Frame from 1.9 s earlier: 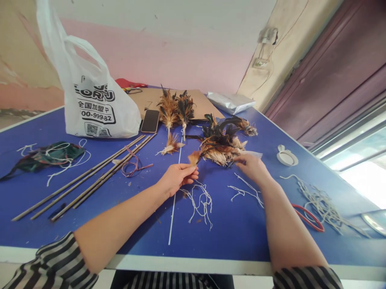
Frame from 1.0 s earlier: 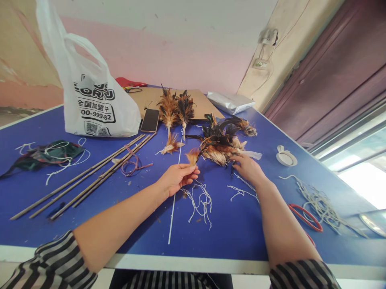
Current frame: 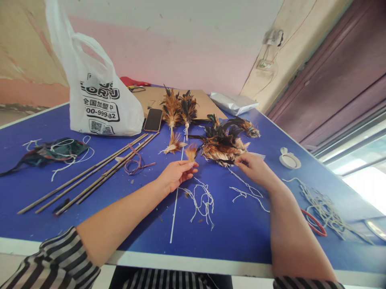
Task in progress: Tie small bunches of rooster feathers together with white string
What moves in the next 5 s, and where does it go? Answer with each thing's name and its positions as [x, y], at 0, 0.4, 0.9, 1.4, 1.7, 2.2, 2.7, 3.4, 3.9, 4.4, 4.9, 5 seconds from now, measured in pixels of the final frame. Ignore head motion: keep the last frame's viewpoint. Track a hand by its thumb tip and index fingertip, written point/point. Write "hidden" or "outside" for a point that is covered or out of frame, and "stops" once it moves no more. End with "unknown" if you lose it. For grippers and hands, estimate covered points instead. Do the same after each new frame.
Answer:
small bunch of brown and black feathers: [191, 153] [195, 158] [195, 158] [190, 150] [200, 157] [203, 159] [203, 160] [195, 155] [196, 154] [204, 159] [208, 164] [208, 164]
long black feather: [228, 163] [214, 166] [213, 171] [214, 156] [216, 155] [216, 152] [218, 151] [204, 144] [204, 145] [220, 151] stops
left hand: [195, 165]/[196, 164] [199, 169]/[200, 169] [197, 170]/[199, 168] [192, 160]/[193, 159] [200, 167]/[202, 167] [203, 171]/[204, 172] [204, 171]/[202, 170] [198, 164]/[197, 164] [199, 165]/[200, 165] [200, 167]/[201, 168] [200, 173]/[203, 175] [200, 173]/[201, 174]
right hand: [238, 163]/[236, 165] [227, 163]/[227, 165] [223, 163]/[221, 164] [217, 170]/[214, 177] [204, 163]/[207, 170] [204, 166]/[205, 171] [205, 166]/[205, 170] [203, 167]/[200, 168] stops

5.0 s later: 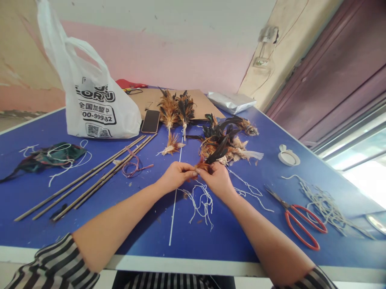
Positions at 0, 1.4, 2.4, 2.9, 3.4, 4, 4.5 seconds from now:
small bunch of brown and black feathers: [206, 164] [178, 148] [183, 152] [191, 155] [190, 157] [185, 153] [193, 157]
left hand: [198, 174]/[199, 175] [183, 157]/[185, 156] [187, 161]/[190, 160] [195, 166]/[197, 167] [197, 166]/[198, 167] [191, 161]/[192, 163] [193, 170]/[194, 173]
right hand: [198, 169]/[197, 169] [220, 157]/[220, 158] [226, 159]/[228, 162] [209, 162]/[211, 164] [202, 168]/[202, 174] [215, 159]/[213, 160] [203, 171]/[198, 159]

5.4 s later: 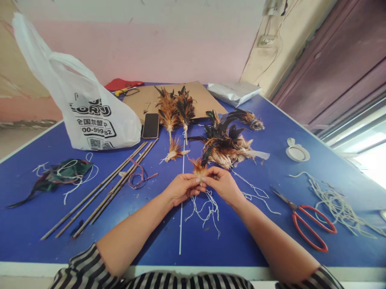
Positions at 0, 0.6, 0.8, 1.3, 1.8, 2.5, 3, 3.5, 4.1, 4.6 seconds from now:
small bunch of brown and black feathers: [200, 169] [193, 163] [194, 165] [195, 166] [198, 169] [203, 170] [212, 176] [211, 177] [194, 164] [203, 168]
left hand: [202, 180]/[204, 182] [198, 176]/[201, 176] [199, 177]/[203, 178] [199, 177]/[203, 177] [201, 181]/[205, 179] [205, 183]/[207, 184] [206, 190]/[211, 192] [206, 193]/[208, 195] [198, 176]/[201, 178] [203, 181]/[205, 182]
right hand: [203, 179]/[205, 178] [201, 182]/[204, 171] [200, 186]/[203, 175] [200, 187]/[206, 176] [200, 183]/[206, 177] [205, 181]/[203, 177] [206, 182]/[206, 184] [206, 185]/[206, 188] [199, 187]/[203, 182] [202, 186]/[209, 188]

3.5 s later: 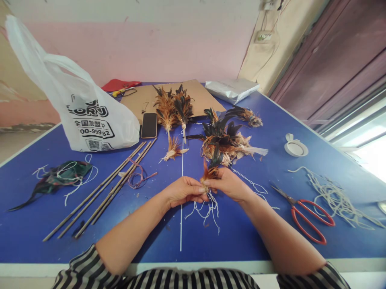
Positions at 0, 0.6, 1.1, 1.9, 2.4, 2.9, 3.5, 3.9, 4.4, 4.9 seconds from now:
small bunch of brown and black feathers: [209, 174] [193, 162] [201, 166] [187, 162] [182, 162] [188, 165] [194, 175] [176, 162] [168, 158] [179, 155]
tangle of white strings: [206, 209] [206, 209] [206, 209] [206, 209] [206, 209] [206, 209] [206, 209] [206, 210] [240, 206] [230, 219]
short piece of white string: hidden hidden hidden [199, 187] [207, 196] [222, 210] [200, 190] [187, 185] [180, 175] [188, 172]
left hand: [205, 190]/[207, 193] [197, 174]/[200, 176] [201, 179]/[204, 180] [189, 175]/[191, 176] [186, 175]/[188, 175] [191, 179]/[195, 180] [196, 188]/[201, 188] [183, 174]/[185, 174] [173, 167]/[175, 167] [184, 169]/[188, 169]
right hand: [205, 182]/[205, 185] [198, 184]/[202, 179] [201, 183]/[208, 186] [200, 183]/[197, 182] [217, 204]/[219, 208] [228, 211]/[227, 215] [201, 185]/[203, 186] [193, 189]/[196, 182] [247, 193]/[247, 197] [189, 178]/[189, 174]

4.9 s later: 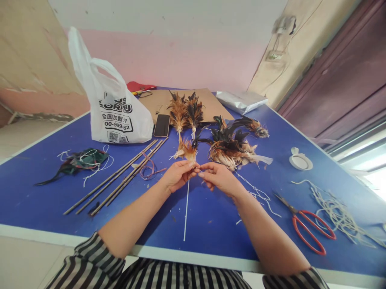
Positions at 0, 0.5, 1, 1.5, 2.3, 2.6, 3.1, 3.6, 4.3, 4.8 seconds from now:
small bunch of brown and black feathers: [191, 153] [179, 150] [197, 166] [196, 165] [199, 185] [217, 181] [204, 171] [207, 165] [197, 184] [194, 161]
short piece of white string: [198, 169] [201, 171] [204, 174] [203, 176] [195, 185] [205, 186] [194, 176] [201, 173] [197, 185] [196, 173]
left hand: [194, 166]/[198, 167] [184, 162]/[187, 160] [198, 179]/[202, 179] [197, 177]/[199, 177] [203, 191]/[197, 198] [205, 187]/[204, 193] [194, 179]/[195, 186] [200, 176]/[201, 180] [199, 189]/[196, 196] [194, 173]/[197, 171]
right hand: [198, 174]/[197, 171] [213, 174]/[212, 177] [210, 174]/[208, 177] [210, 176]/[208, 177] [200, 183]/[201, 187] [208, 178]/[207, 180] [198, 184]/[198, 187] [205, 175]/[205, 174] [202, 185]/[203, 189] [199, 176]/[200, 172]

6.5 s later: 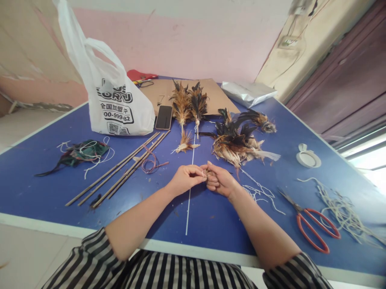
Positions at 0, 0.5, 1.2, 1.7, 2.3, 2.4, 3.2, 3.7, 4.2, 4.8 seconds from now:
small bunch of brown and black feathers: [206, 173] [203, 176] [201, 174] [201, 175] [199, 178] [200, 179] [201, 178] [201, 177] [201, 177] [202, 169]
left hand: [206, 178]/[206, 178] [206, 180]/[203, 177] [203, 174]/[202, 177] [201, 176]/[200, 175] [199, 178]/[201, 177] [198, 177]/[202, 177] [199, 176]/[204, 176] [198, 175]/[201, 177] [199, 175]/[202, 176] [195, 169]/[194, 169]
right hand: [208, 162]/[202, 170] [207, 178]/[201, 171] [207, 175]/[205, 173] [204, 179]/[203, 182] [204, 178]/[201, 176] [204, 179]/[201, 176] [204, 177]/[203, 177] [204, 176]/[204, 177] [204, 178]/[203, 178] [209, 174]/[211, 175]

